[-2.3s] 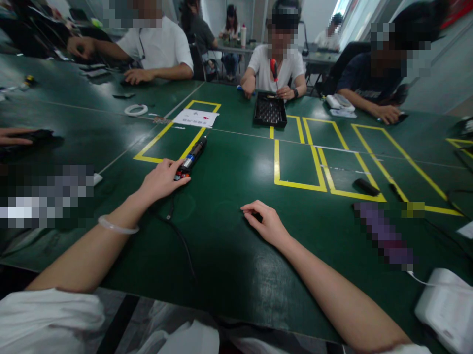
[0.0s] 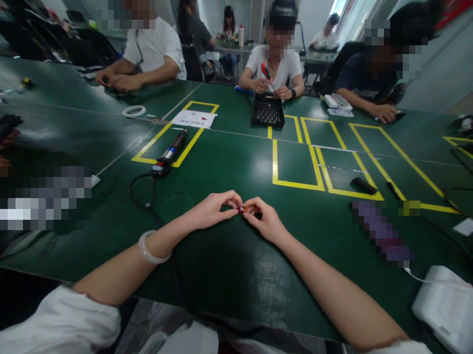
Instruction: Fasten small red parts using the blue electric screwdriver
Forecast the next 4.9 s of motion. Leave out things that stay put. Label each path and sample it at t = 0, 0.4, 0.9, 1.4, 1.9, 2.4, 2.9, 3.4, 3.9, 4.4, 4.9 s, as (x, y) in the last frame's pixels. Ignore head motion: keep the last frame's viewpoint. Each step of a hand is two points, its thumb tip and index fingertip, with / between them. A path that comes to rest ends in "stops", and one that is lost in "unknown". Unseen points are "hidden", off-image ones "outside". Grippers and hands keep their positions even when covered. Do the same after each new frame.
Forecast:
blue and black electric screwdriver: (170, 153) (170, 153) (174, 154) (220, 176) (242, 186) (242, 185) (203, 165) (161, 150) stops
left hand: (238, 211)/(241, 206) (174, 171)/(161, 150) (177, 175)/(168, 161) (221, 201)/(216, 184) (239, 216)/(239, 196) (241, 210)/(240, 189) (203, 185)/(198, 167) (167, 165)/(154, 155) (204, 171)/(205, 173) (245, 200)/(249, 202) (244, 210)/(244, 206)

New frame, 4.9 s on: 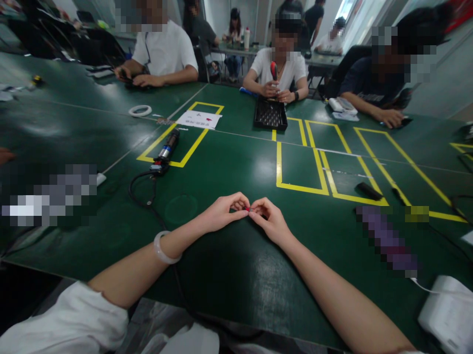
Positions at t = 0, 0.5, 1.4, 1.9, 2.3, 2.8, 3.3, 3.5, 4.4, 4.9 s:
blue and black electric screwdriver: (166, 151) (166, 151) (167, 152) (210, 167) (245, 188) (248, 192) (248, 192) (245, 188) (174, 151) (173, 151)
left hand: (249, 213)/(249, 208) (247, 214)/(248, 209) (172, 171)/(162, 161) (213, 191)/(207, 175) (239, 216)/(241, 193) (243, 222)/(246, 193) (246, 216)/(248, 193) (241, 212)/(244, 189) (178, 168)/(168, 154) (181, 163)/(177, 161)
right hand: (250, 213)/(252, 209) (251, 214)/(252, 210) (250, 215)/(250, 210) (251, 213)/(251, 208) (250, 216)/(251, 212) (249, 216)/(247, 216) stops

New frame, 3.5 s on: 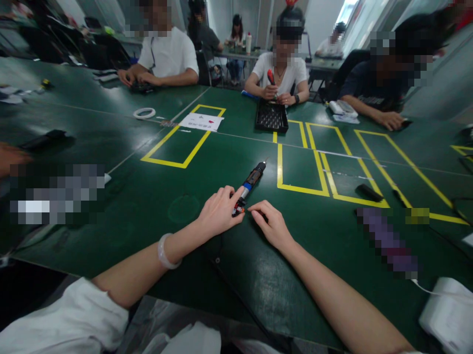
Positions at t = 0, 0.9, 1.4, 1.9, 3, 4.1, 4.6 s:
blue and black electric screwdriver: (246, 188) (177, 152) (177, 152) (176, 154) (176, 154) (192, 163) (224, 183)
small red part: hidden hidden hidden hidden (247, 211) (235, 203) (238, 207)
left hand: (242, 212)/(245, 189) (181, 169)/(172, 155) (184, 163)/(180, 162) (252, 211)/(256, 203) (218, 181)/(218, 169) (200, 188)/(196, 171) (228, 212)/(231, 188)
right hand: (253, 212)/(248, 213) (253, 212)/(249, 216) (253, 212)/(248, 215) (249, 217)/(248, 213) (251, 216)/(250, 212) (237, 206)/(241, 203) (240, 211)/(241, 207)

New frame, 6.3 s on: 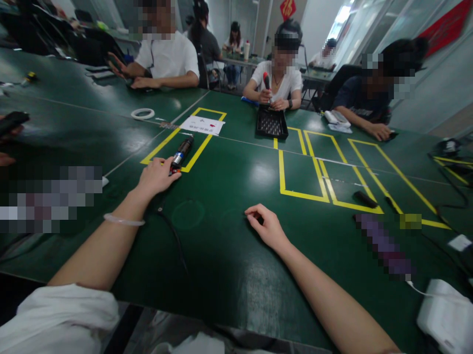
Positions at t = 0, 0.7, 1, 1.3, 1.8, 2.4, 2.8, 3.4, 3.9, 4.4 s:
blue and black electric screwdriver: (180, 155) (161, 151) (160, 153) (160, 153) (160, 153) (160, 153) (159, 155) (181, 161) (232, 185) (241, 194)
left hand: (181, 173)/(173, 160) (170, 162)/(163, 161) (234, 197)/(240, 194) (246, 215)/(251, 204) (245, 216)/(243, 214) (190, 173)/(179, 157) (168, 172)/(154, 161) (190, 181)/(179, 168) (230, 211)/(229, 193) (238, 220)/(240, 200)

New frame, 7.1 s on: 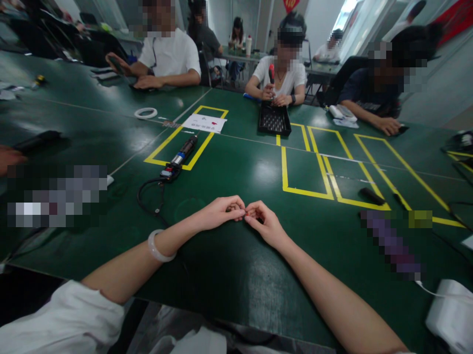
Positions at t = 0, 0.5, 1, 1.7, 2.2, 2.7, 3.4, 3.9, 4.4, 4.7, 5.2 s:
blue and black electric screwdriver: (179, 158) (179, 158) (180, 157) (200, 165) (239, 186) (242, 188) (244, 189) (223, 174) (182, 158) (178, 157) (178, 159)
left hand: (246, 213)/(245, 212) (237, 202)/(238, 200) (182, 175)/(168, 164) (203, 184)/(194, 172) (236, 210)/(234, 190) (241, 212)/(239, 192) (243, 212)/(241, 190) (221, 194)/(221, 175) (184, 174)/(177, 159) (183, 176)/(175, 164) (212, 181)/(213, 179)

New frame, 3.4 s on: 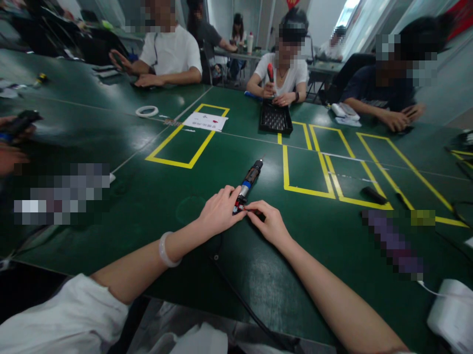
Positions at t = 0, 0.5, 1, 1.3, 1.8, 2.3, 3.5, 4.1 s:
blue and black electric screwdriver: (245, 187) (224, 172) (182, 156) (179, 155) (179, 157) (179, 157) (180, 157) (232, 178)
left hand: (244, 211)/(242, 189) (222, 192)/(222, 173) (185, 172)/(178, 158) (183, 174)/(176, 163) (212, 179)/(213, 178) (248, 213)/(251, 207) (186, 178)/(177, 165) (229, 204)/(227, 186)

